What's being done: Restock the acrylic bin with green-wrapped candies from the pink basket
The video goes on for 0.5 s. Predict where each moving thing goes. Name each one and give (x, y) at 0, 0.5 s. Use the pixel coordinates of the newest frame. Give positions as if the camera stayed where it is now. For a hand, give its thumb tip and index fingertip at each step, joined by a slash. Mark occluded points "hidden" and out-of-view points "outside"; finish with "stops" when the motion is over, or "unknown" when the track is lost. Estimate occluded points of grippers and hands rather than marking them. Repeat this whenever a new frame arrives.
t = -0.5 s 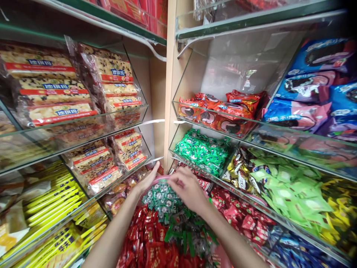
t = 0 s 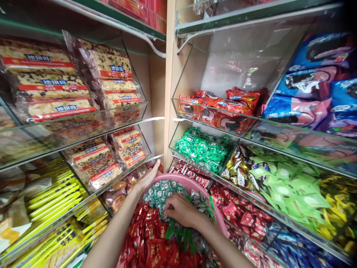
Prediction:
right hand: (166, 212)/(166, 216) (168, 200)/(168, 204)

